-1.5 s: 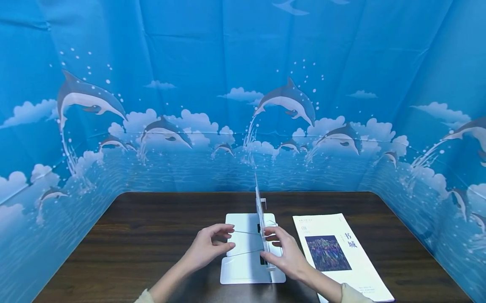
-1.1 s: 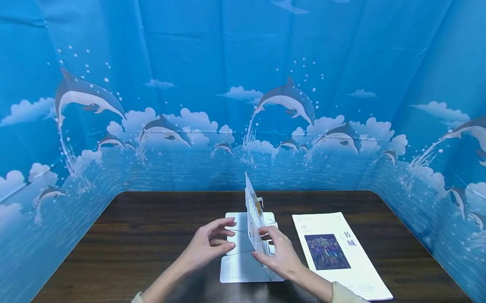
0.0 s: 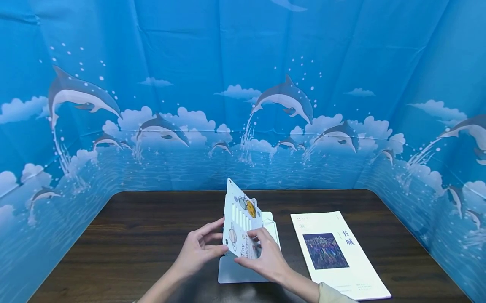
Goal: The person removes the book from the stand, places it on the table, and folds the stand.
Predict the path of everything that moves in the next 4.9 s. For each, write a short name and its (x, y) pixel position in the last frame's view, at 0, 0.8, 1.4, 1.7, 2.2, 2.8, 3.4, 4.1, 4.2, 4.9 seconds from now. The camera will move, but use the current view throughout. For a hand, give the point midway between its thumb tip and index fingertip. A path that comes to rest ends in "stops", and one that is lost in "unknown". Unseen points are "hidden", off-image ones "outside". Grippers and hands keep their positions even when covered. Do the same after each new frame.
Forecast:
white folding book stand with space cartoons: (245, 233) (242, 233) (238, 238) (237, 241) (237, 243) stops
left hand: (221, 232) (210, 239) (198, 248) (193, 256) (190, 265) stops
right hand: (235, 246) (237, 251) (238, 258) (239, 262) (238, 265) (237, 266) (240, 258) (265, 252) stops

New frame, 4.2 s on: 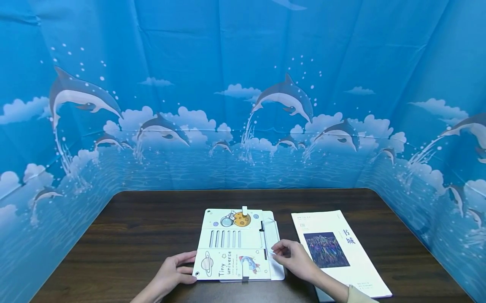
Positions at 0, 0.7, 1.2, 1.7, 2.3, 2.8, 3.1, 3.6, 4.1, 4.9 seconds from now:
right hand: (266, 253) (267, 254) (264, 257) (263, 258) (258, 255) (241, 268) (240, 270) (239, 273) (240, 272) (243, 212)

